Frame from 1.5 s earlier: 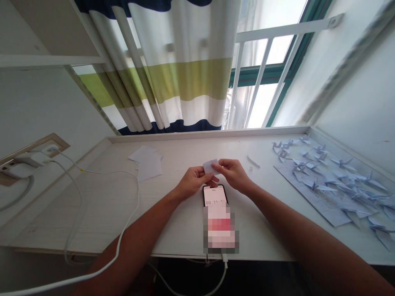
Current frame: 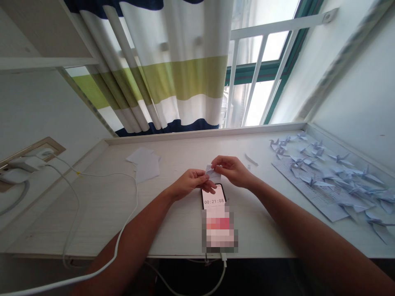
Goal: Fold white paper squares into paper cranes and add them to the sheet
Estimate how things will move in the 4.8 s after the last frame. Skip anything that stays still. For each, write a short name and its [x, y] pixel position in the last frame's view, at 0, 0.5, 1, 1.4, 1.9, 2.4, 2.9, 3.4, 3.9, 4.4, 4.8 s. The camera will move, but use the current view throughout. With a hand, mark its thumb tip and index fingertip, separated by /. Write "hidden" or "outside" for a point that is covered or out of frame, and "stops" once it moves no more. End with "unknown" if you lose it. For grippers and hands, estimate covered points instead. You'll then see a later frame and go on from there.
folded white paper square: [213, 173] [213, 173] [211, 168] [211, 167] [207, 162] [209, 169] stops
left hand: [211, 176]/[211, 183] [210, 173]/[213, 180] [211, 169]/[213, 174] [213, 172]/[215, 175] [211, 166]/[215, 167] [208, 167]/[207, 162] [206, 166]/[204, 164] [207, 167]/[204, 167] [208, 167]/[204, 167] [206, 166]/[201, 161] [206, 167]/[201, 160]
right hand: [212, 167]/[212, 169] [214, 169]/[215, 173] [215, 159]/[214, 161] [210, 168]/[209, 161] [211, 165]/[208, 153] [207, 167]/[211, 161] [208, 165]/[208, 165] stops

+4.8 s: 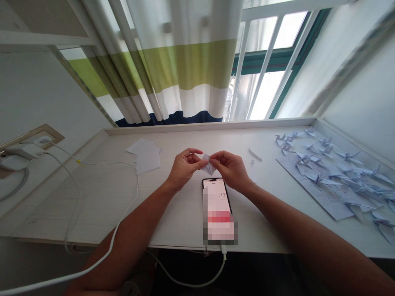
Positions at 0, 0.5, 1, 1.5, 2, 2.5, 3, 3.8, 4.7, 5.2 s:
left hand: [209, 161]/[204, 154] [208, 160]/[205, 154] [207, 160]/[206, 154] [208, 159]/[205, 154] [209, 159]/[204, 152] [211, 163]/[204, 152] [209, 160]/[200, 150] [210, 158]/[210, 161] [214, 164]/[212, 166] [209, 157]/[209, 162]

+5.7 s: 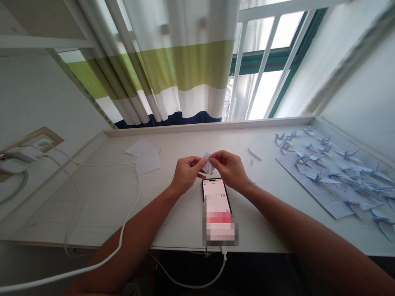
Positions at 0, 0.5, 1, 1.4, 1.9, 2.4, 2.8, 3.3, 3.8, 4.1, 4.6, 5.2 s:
left hand: [209, 158]/[209, 163] [210, 160]/[208, 165] [214, 164]/[213, 167] [213, 164]/[212, 166] [217, 168]/[217, 173] [217, 168]/[217, 169] [213, 163]/[214, 166] [208, 158]/[208, 161] [209, 159]/[209, 160] [211, 160]/[209, 160] [211, 160]/[210, 161] [218, 164]/[219, 170]
right hand: [208, 159]/[209, 160] [209, 158]/[210, 155] [209, 158]/[212, 153] [208, 161]/[207, 163] [210, 157]/[214, 165] [212, 155]/[214, 163] [215, 153]/[212, 164] [209, 159]/[212, 167] [209, 157]/[210, 166] [210, 157]/[211, 167] [210, 156]/[212, 167] [211, 153]/[216, 165]

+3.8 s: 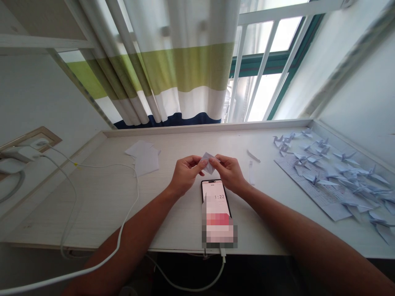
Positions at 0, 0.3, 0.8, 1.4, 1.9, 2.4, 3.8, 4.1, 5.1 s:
left hand: [209, 160]/[209, 162] [210, 161]/[209, 161] [211, 161]/[209, 162] [217, 166]/[218, 172] [212, 160]/[217, 171] [216, 164]/[215, 168] [205, 158]/[203, 166] [208, 163]/[206, 152] [210, 162]/[212, 162]

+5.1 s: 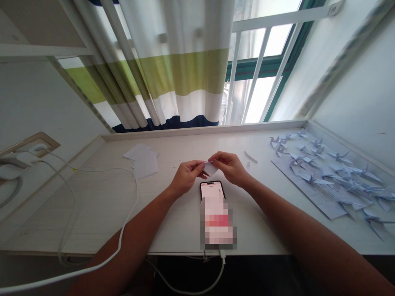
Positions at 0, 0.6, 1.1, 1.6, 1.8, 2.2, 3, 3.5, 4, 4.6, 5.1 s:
left hand: [208, 164]/[210, 164] [206, 162]/[209, 163] [209, 166]/[209, 166] [207, 166]/[209, 167] [208, 166]/[210, 167] [209, 166]/[210, 168] [208, 162]/[209, 163] [212, 167]/[213, 168] [214, 168]/[216, 170] [214, 168]/[217, 173] [214, 169]/[215, 174]
right hand: [211, 160]/[209, 162] [211, 158]/[211, 154] [209, 161]/[209, 158] [207, 162]/[206, 162] [207, 162]/[206, 163] [208, 162]/[206, 162] [213, 154]/[211, 154] [208, 161]/[207, 163] [207, 163]/[207, 159] [209, 159]/[207, 164] [210, 157]/[209, 165]

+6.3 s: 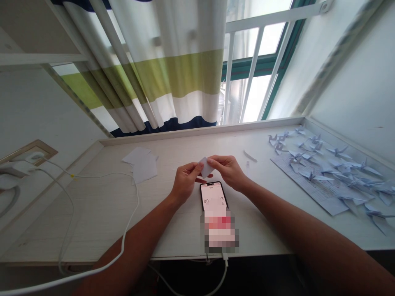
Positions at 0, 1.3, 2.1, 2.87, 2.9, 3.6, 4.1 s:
left hand: [204, 162]/[208, 167] [202, 163]/[207, 168] [211, 168]/[215, 171] stops
right hand: [209, 160]/[202, 165] [209, 165]/[201, 163] [207, 161]/[209, 162] [207, 162]/[207, 159] [207, 162]/[206, 161] [210, 158]/[210, 170] [216, 155]/[209, 165]

